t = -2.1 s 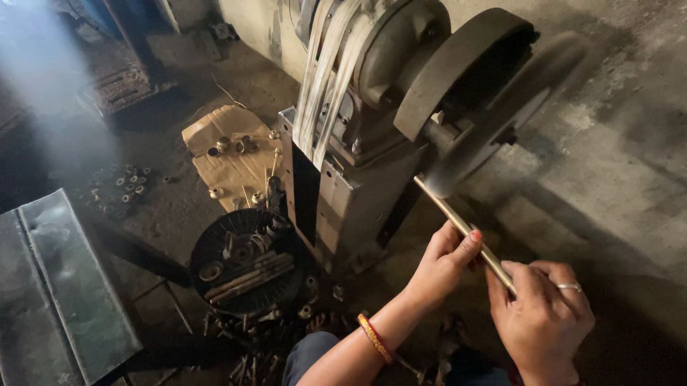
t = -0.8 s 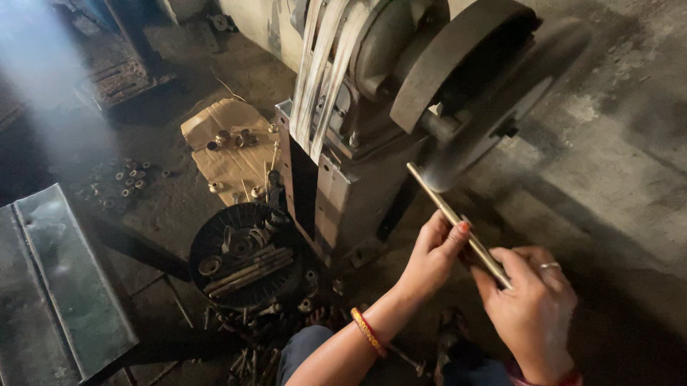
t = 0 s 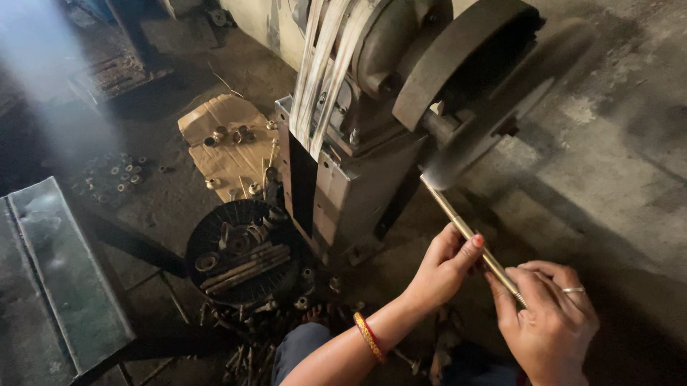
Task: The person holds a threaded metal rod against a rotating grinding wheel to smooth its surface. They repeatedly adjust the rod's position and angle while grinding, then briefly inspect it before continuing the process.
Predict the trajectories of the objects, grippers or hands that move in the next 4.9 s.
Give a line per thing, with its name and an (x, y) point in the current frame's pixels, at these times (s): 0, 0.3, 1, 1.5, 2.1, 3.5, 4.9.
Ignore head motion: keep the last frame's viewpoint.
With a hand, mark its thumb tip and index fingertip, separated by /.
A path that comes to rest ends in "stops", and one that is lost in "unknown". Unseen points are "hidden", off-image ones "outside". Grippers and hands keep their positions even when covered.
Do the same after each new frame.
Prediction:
threaded metal rod: (474, 242) (477, 246) (481, 235) (458, 208) (471, 220) (473, 224) (464, 221)
left hand: (480, 239)/(480, 242) (481, 242)/(480, 246) (490, 239)/(491, 238) (466, 206)/(468, 213) (479, 218)/(482, 226) (481, 225)/(482, 230) (471, 216)/(471, 221)
right hand: (494, 272)/(508, 270) (498, 277)/(515, 276) (513, 274)/(528, 259) (492, 232)/(511, 234) (500, 246)/(521, 250) (507, 251)/(525, 257) (488, 250)/(510, 250)

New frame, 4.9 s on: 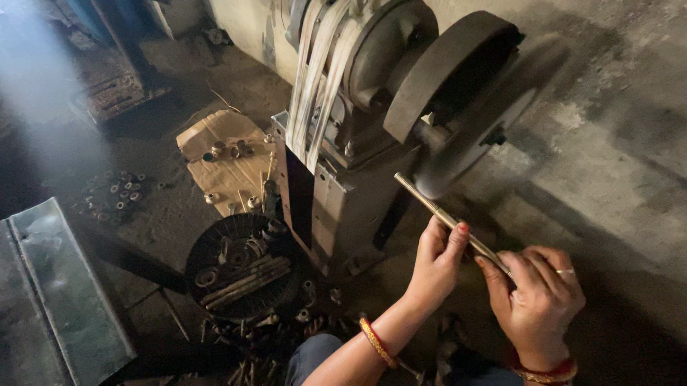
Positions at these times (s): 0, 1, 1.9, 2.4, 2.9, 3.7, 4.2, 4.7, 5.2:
threaded metal rod: (457, 227) (479, 250) (478, 249) (466, 245) (402, 275) (400, 249) stops
left hand: (464, 223)/(465, 228) (491, 251)/(484, 255) (490, 252)/(486, 252) (477, 248)/(472, 253) (427, 240)/(423, 263) (426, 219)/(415, 238) stops
right hand: (481, 255)/(503, 254) (508, 279)/(526, 281) (502, 275)/(525, 279) (490, 286)/(499, 290) (395, 317)/(379, 295) (382, 296)/(369, 278) stops

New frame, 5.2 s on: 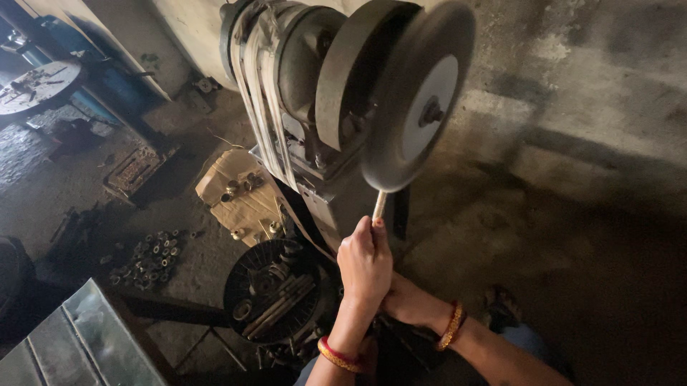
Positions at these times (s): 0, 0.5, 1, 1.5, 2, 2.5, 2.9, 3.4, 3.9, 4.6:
threaded metal rod: (371, 251) (371, 251) (375, 251) (390, 259) (407, 267) (492, 306) (518, 359) (473, 356) (401, 300) (367, 254)
left hand: (378, 216)/(374, 239) (375, 218)/(373, 239) (381, 216)/(380, 237) (385, 244)/(399, 250) (379, 279)/(418, 267) (427, 303)/(434, 273) (452, 319)/(458, 319) (452, 344)/(470, 344) (402, 293)/(412, 306) (365, 251)/(368, 267)
right hand: (370, 299)/(357, 285) (370, 301)/(360, 278) (378, 304)/(365, 289) (398, 281)/(396, 279) (455, 265)/(447, 242) (571, 339)/(591, 323) outside/(578, 352) (473, 378)/(503, 346) (397, 261)/(388, 268) (374, 224)/(359, 225)

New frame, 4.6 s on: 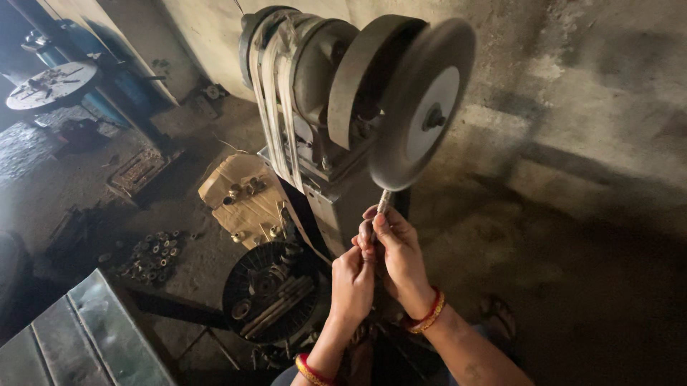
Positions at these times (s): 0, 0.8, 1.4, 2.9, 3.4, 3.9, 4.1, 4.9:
threaded metal rod: (371, 244) (374, 240) (373, 240) (367, 252) (414, 235) stops
left hand: (370, 243)/(372, 259) (372, 239)/(375, 252) (372, 239)/(375, 254) (348, 250)/(381, 253) (412, 236)/(442, 244) (421, 226)/(436, 225) (420, 226)/(435, 233) (397, 214)/(412, 213)
right hand: (379, 214)/(366, 216) (381, 210)/(370, 210) (382, 209)/(369, 211) (407, 288)/(420, 263) (459, 275)/(463, 266) (453, 263)/(462, 255) (458, 264)/(464, 255) (462, 268)/(474, 257)

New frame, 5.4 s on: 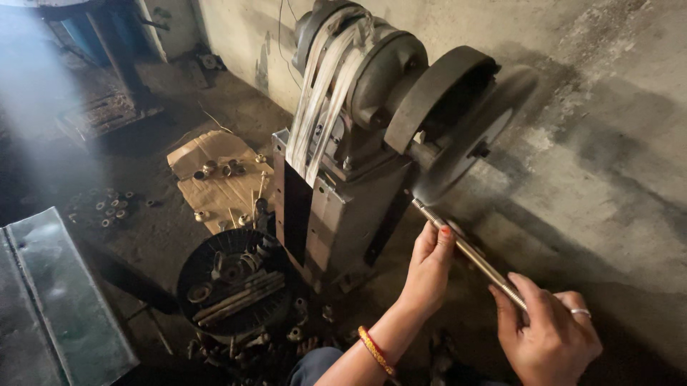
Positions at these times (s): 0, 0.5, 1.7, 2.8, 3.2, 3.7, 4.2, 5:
right hand: (497, 281)/(514, 274) (491, 286)/(509, 283) (490, 284)/(505, 281) (481, 292)/(501, 283) (486, 285)/(502, 284) (486, 289)/(503, 282) (485, 291)/(498, 285) (482, 292)/(482, 292)

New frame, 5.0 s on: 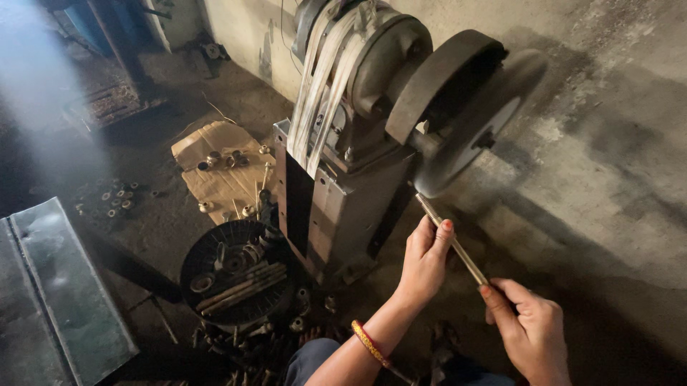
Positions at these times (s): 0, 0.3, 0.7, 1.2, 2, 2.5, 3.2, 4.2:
threaded metal rod: (460, 252) (460, 252) (460, 252) (460, 254) (451, 246) (453, 248) (453, 249) (475, 303)
left hand: (449, 220)/(450, 233) (448, 221)/(448, 235) (447, 219)/(448, 233) (448, 220)/(447, 234) (440, 213)/(440, 230) (441, 217)/(440, 233) (443, 217)/(440, 231) (499, 278)/(472, 287)
right hand: (483, 287)/(483, 287) (487, 288)/(480, 293) (490, 284)/(476, 296) (493, 281)/(475, 301) (467, 287)/(477, 279) (469, 289)/(470, 287) (477, 290)/(467, 299) (471, 340)/(447, 346)

